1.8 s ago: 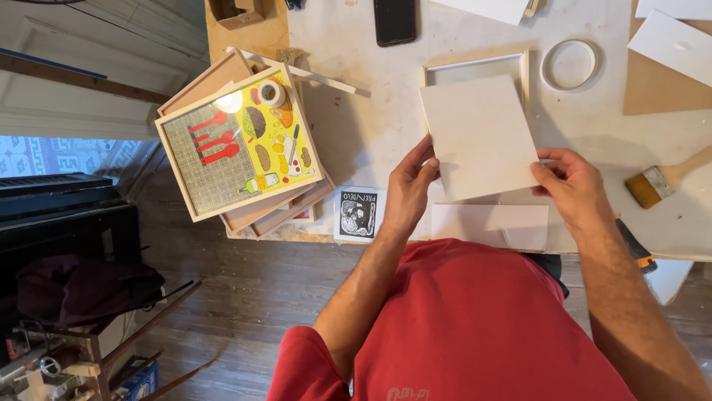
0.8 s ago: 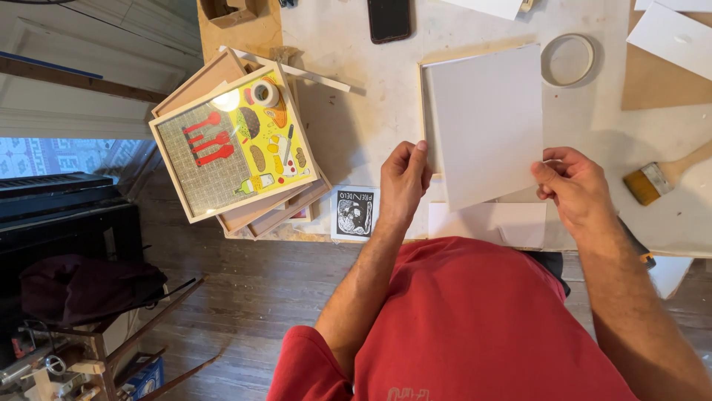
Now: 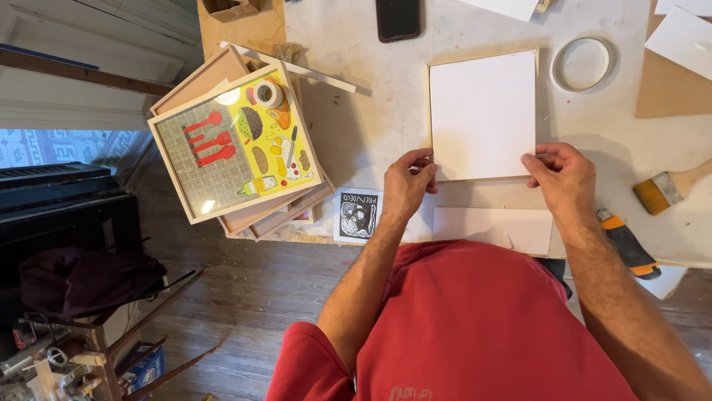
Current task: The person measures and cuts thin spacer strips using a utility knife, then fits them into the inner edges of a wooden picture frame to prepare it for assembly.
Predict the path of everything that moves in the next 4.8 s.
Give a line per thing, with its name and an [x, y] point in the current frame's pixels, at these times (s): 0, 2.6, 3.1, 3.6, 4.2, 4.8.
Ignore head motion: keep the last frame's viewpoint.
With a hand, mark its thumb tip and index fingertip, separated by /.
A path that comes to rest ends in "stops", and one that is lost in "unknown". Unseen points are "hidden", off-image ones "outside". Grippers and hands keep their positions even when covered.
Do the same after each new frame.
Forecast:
plain white backing board: hidden hidden hidden [657, 22] [487, 114] [486, 116]

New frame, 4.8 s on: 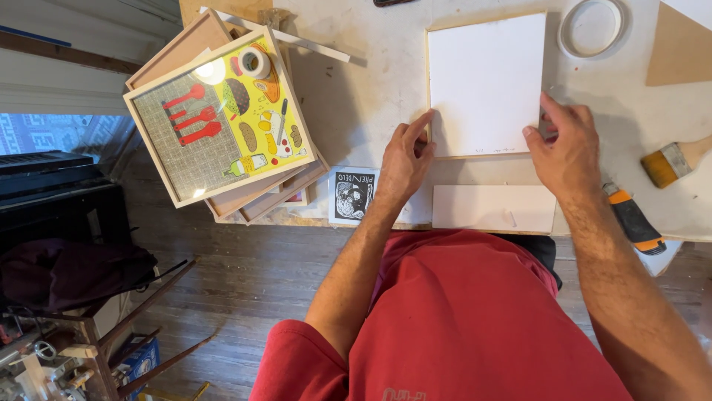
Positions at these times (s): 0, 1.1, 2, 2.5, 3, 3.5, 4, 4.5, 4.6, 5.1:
light wooden picture frame: [484, 89] [484, 89] [484, 89] [484, 89] [486, 83] [505, 87] [491, 96] [456, 173] [459, 177] [521, 105]
white mat board with rainbow print: hidden hidden hidden hidden hidden hidden hidden [456, 171] [461, 176] [518, 109]
plain white backing board: [485, 86] [492, 95] [486, 84] [487, 82] [486, 83] [506, 87] [488, 103] hidden hidden hidden
left hand: [429, 147]/[431, 114] [426, 117]/[427, 109] [430, 133]/[433, 105] [436, 111]/[433, 74] [440, 111]/[424, 77] [457, 113]/[441, 82] [478, 126]/[453, 107] [410, 126]/[472, 90] [423, 128]/[487, 91] [394, 127]/[450, 104]
right hand: [530, 130]/[543, 94] [540, 120]/[550, 98] [539, 121]/[541, 96] [534, 97]/[546, 57] [528, 101]/[547, 61] [538, 103]/[565, 82] [526, 127]/[570, 96] [655, 138]/[613, 108] [625, 152]/[542, 120] [576, 186]/[558, 134]

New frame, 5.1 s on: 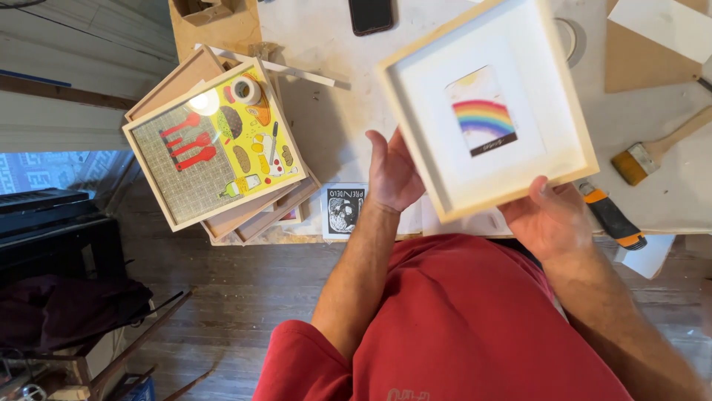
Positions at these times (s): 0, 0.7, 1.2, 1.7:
light wooden picture frame: [485, 108] [454, 116] [453, 110] [451, 109]
white mat board with rainbow print: [483, 111] [452, 119] [450, 113] [449, 111]
left hand: [373, 135]/[423, 112] [397, 138]/[400, 120] [402, 126]/[402, 114] [402, 125]/[401, 113]
right hand: [538, 176]/[521, 131] [508, 128]/[502, 119] [498, 121]/[493, 113] [497, 122]/[491, 113]

